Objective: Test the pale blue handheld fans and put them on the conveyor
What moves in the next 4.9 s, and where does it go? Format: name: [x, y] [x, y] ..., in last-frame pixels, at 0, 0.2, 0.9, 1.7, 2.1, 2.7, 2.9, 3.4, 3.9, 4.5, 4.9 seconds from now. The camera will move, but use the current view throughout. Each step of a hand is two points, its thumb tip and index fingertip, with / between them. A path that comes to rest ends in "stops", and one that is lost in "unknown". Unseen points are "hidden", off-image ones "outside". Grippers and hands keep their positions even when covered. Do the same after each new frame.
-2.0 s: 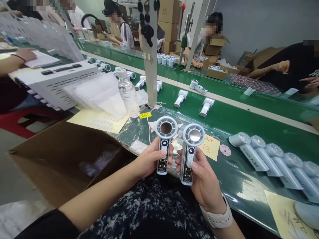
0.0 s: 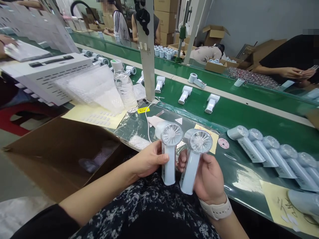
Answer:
pale blue handheld fan: [169, 151] [169, 151] [176, 153] [165, 180] [131, 130] [134, 125] [142, 130] [160, 149] [172, 148] [283, 187] [296, 189]
pale blue handheld fan: [193, 159] [195, 158] [194, 158] [200, 180] [264, 198] [269, 169] [244, 163] [181, 161] [187, 149] outside outside
white charging cable: [148, 128] [148, 128] [148, 128] [148, 128] [148, 128] [148, 128] [148, 128] [148, 128] [148, 128] [158, 135] [154, 136]
left hand: [172, 157]/[178, 152] [170, 144]/[178, 151] [174, 154]/[174, 146] [172, 179]/[183, 171] [132, 140]/[141, 141] [144, 133]/[143, 129] [153, 128]/[155, 125] [148, 130]/[169, 147] [167, 137]/[179, 139] [180, 143]/[177, 141] [175, 144]/[175, 145]
right hand: [200, 149]/[190, 157] [205, 148]/[192, 151] [198, 147]/[190, 147] [189, 183]/[189, 162] [232, 192]/[229, 185] [253, 181]/[241, 167] [213, 161]/[211, 144] [184, 156]/[183, 141] [170, 158]/[193, 137] [271, 195]/[285, 183] [288, 175]/[295, 161]

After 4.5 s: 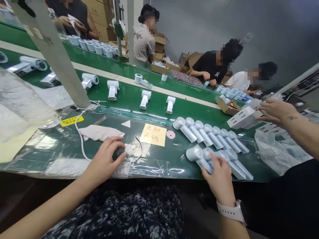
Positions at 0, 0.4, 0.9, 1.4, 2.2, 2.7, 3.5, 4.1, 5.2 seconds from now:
pale blue handheld fan: [199, 159] [201, 158] [194, 163] [184, 168] stops
pale blue handheld fan: [212, 159] [211, 154] [208, 159] [205, 164] stops
pale blue handheld fan: [145, 100] [145, 100] [145, 100] [122, 109] [90, 140] [10, 167] outside outside outside
pale blue handheld fan: [170, 105] [170, 105] [170, 105] [128, 102] [124, 125] [108, 145] [94, 140] [89, 139] [86, 136]
white charging cable: [86, 155] [78, 159] [63, 165] [63, 170] [42, 165] [124, 153] [31, 229] outside [48, 227]
left hand: [125, 152]/[124, 151] [119, 156]/[121, 157] [107, 164]/[112, 165] [115, 162]/[119, 163] [82, 147]/[112, 139] outside/[60, 161] outside/[52, 157] outside/[46, 164] outside/[45, 149]
right hand: [204, 166]/[209, 153] [209, 147]/[211, 137] [146, 105]/[150, 103] [130, 115]/[134, 112] [105, 150]/[111, 143] [102, 165]/[93, 166] [64, 200]/[80, 208] [62, 199]/[71, 214] [95, 174]/[93, 189]

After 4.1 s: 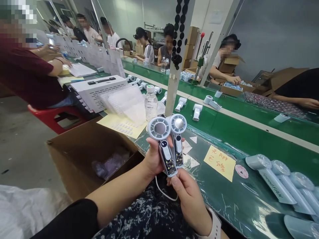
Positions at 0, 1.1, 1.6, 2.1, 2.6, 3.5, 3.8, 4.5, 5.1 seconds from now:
pale blue handheld fan: [163, 145] [165, 143] [184, 153] [187, 156] [185, 156] [181, 154] [180, 153] [186, 161] [185, 164]
pale blue handheld fan: [178, 139] [190, 134] [215, 164] [213, 168] [211, 167] [208, 170] [207, 169] [209, 173] [212, 180]
white charging cable: [162, 191] [174, 189] [171, 142] stops
left hand: [149, 140]/[171, 148] [150, 136]/[173, 139] [181, 148]/[185, 157] [188, 170]/[191, 158] [188, 171]/[192, 157] [184, 163]/[183, 156] [183, 163]/[182, 156] [182, 159]/[181, 155] [182, 153]/[191, 170]
right hand: [172, 175]/[169, 188] [189, 169]/[182, 180] [197, 172]/[200, 154] [203, 174]/[199, 164] [202, 176]/[198, 166] [203, 171]/[195, 167] [201, 172]/[196, 166] [216, 166]/[202, 162] [219, 171]/[207, 171]

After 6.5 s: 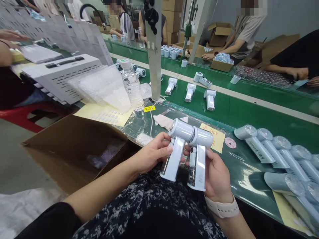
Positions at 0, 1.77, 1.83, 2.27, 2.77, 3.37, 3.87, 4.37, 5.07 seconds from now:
pale blue handheld fan: [176, 148] [130, 132] [124, 130] [130, 119] [145, 144] [182, 147] [187, 151] [180, 148] [185, 150]
pale blue handheld fan: [199, 157] [271, 167] [280, 174] [242, 137] [238, 137] stops
left hand: [176, 148]/[173, 143] [156, 140]/[152, 130] [152, 137]/[147, 127] [133, 125]/[147, 119] [140, 148]/[154, 124] [118, 124]/[120, 127] [119, 122]/[116, 124] [176, 156]/[168, 159] [123, 101]/[126, 100]
right hand: [203, 147]/[195, 142] [265, 180]/[251, 167] [277, 189]/[258, 170] [229, 141]/[233, 137] [209, 141]/[217, 129] [182, 161]/[175, 151] [194, 163]/[177, 152] [184, 155]/[174, 148] [183, 151]/[178, 150]

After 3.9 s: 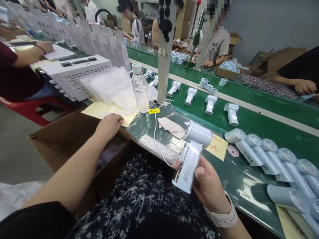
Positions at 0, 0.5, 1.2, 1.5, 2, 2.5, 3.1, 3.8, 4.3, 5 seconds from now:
pale blue handheld fan: [192, 155] [184, 152] [188, 155] [190, 153] [190, 154] [172, 151] [158, 132] [76, 153] hidden hidden
pale blue handheld fan: [210, 104] [210, 104] [210, 104] [210, 104] [210, 104] [210, 104] [210, 104] [210, 104] [203, 119] [192, 141]
pale blue handheld fan: [232, 114] [232, 114] [232, 114] [232, 114] [232, 114] [232, 114] [232, 114] [232, 114] [220, 121] [206, 130]
white charging cable: [159, 149] [159, 149] [159, 149] [159, 149] [159, 149] [159, 149] [159, 149] [159, 149] [124, 135] [157, 134]
bubble wrap bag: [120, 95] [120, 95] [120, 92] [119, 96] [154, 126] [153, 130] [159, 132] [76, 154] hidden hidden
left hand: [124, 121]/[122, 124] [181, 159]/[172, 162] [130, 101]/[133, 100] [117, 93]/[117, 91] [166, 138]/[165, 141] [167, 134]/[173, 127] [148, 113]/[147, 94] [85, 137]/[85, 137] [126, 136]/[128, 148] [190, 147]/[196, 139]
right hand: [199, 168]/[182, 155] [188, 159]/[177, 152] [186, 156]/[180, 154] [190, 153]/[184, 154] [186, 159]/[183, 154] [175, 165]/[174, 150] [200, 148]/[184, 142] unknown

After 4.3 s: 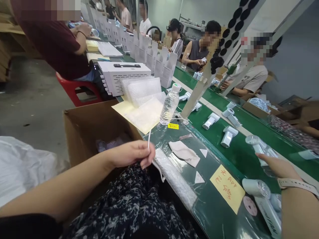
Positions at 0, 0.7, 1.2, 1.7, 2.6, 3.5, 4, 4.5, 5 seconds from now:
pale blue handheld fan: [248, 166] [227, 191] [169, 156] [183, 145] [189, 159] [206, 165] [206, 174] [205, 173] [202, 174]
pale blue handheld fan: [278, 187] [242, 183] [181, 147] [197, 144] [204, 154] [249, 204] [228, 195] [225, 195] [224, 199]
white charging cable: [150, 149] [177, 157] [185, 170] [184, 188] [177, 205] [183, 168] [186, 151] stops
left hand: [154, 153]/[149, 164] [216, 192]/[218, 179] [165, 155]/[175, 157] [172, 132]/[190, 148] [179, 152]/[204, 171] [203, 176]/[204, 158] [210, 195]/[208, 178] [206, 188]/[207, 172] [205, 187]/[203, 176]

